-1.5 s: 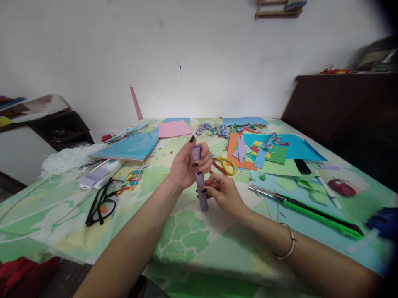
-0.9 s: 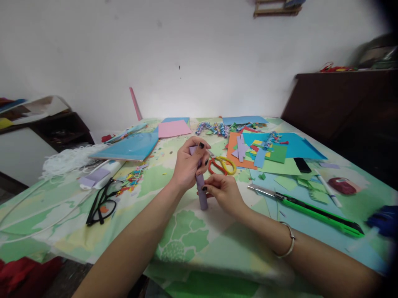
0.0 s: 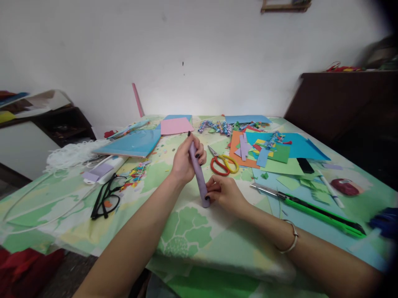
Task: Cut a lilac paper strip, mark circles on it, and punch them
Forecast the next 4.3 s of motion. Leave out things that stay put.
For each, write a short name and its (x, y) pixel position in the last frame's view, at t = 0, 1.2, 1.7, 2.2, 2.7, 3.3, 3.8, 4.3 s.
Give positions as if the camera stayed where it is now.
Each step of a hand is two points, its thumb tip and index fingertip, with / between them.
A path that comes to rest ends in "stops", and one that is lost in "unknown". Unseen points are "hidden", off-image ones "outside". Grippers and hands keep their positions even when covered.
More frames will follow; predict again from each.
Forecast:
wide lilac paper sheet: (198, 172) (220, 191) (223, 202) (226, 207) (227, 204) (219, 200) stops
narrow lilac paper strip: (243, 148) (243, 148) (243, 148) (243, 142) (241, 137) (211, 199) stops
left hand: (196, 132)/(198, 147) (216, 173)/(211, 171) (212, 177)/(200, 179) (210, 180)/(200, 182) (209, 180)/(199, 183) (195, 196)/(197, 185) (205, 215)/(208, 200) (204, 213)/(208, 196)
right hand: (208, 197)/(208, 191) (221, 189)/(227, 181) (228, 199)/(224, 191) (246, 156)/(247, 159) (249, 159)/(246, 161) (234, 232)/(224, 215) (230, 238)/(221, 218) (232, 238)/(225, 221)

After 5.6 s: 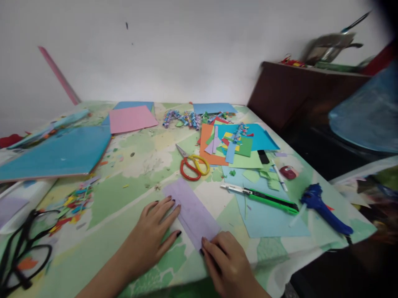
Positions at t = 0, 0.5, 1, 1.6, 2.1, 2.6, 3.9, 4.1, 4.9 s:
narrow lilac paper strip: (185, 221) (186, 219) (186, 216) (181, 221) (178, 216) (181, 217) stops
white marker with blue band: (279, 176) (279, 176) (282, 180) (236, 158) (200, 164) (198, 163) (195, 161) stops
left hand: (175, 228)/(183, 208) (172, 227)/(183, 208) (173, 226)/(181, 208) (181, 225)/(182, 210) (181, 225)/(182, 208) (180, 227)/(183, 209) (180, 229)/(185, 208) (181, 263)/(194, 220) (178, 276)/(195, 223)
right hand: (209, 249)/(202, 244) (262, 192)/(251, 186) (274, 175)/(277, 174) (236, 166)/(239, 167) (201, 168)/(200, 175) (201, 164)/(202, 175) (195, 162)/(195, 170) (196, 162)/(196, 170) (196, 161)/(200, 170)

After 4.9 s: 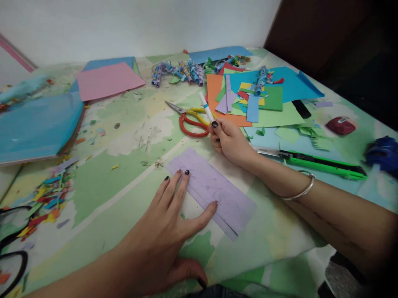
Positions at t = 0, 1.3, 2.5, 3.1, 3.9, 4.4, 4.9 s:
white marker with blue band: (208, 113) (202, 125) (203, 136) (207, 128) (204, 135) stops
left hand: (205, 272)/(219, 206) (203, 270)/(216, 203) (200, 206)/(215, 194) (198, 211)/(214, 197) stops
right hand: (209, 119)/(214, 134) (177, 134)/(192, 137) (180, 146)/(193, 146) (185, 140)/(198, 139) (180, 145)/(196, 144) stops

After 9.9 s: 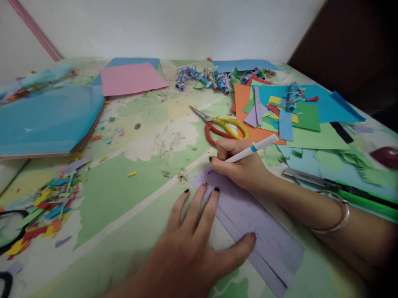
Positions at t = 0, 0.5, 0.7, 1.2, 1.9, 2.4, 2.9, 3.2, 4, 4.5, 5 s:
white marker with blue band: (244, 153) (243, 155) (243, 153) (242, 154) (243, 151) (243, 154) (245, 154) (243, 154) (243, 154) (245, 151) (255, 154)

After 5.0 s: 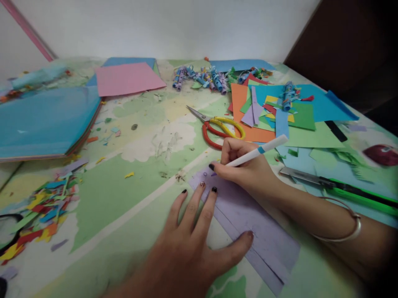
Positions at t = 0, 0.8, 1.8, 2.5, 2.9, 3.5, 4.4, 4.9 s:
white marker with blue band: (251, 154) (253, 162) stops
right hand: (213, 166)/(231, 167) (219, 168)/(238, 173) (220, 171)/(241, 173) (217, 168)/(237, 173) (217, 171)/(238, 174) (219, 167)/(239, 171) (219, 167)/(239, 171) (217, 170)/(238, 174)

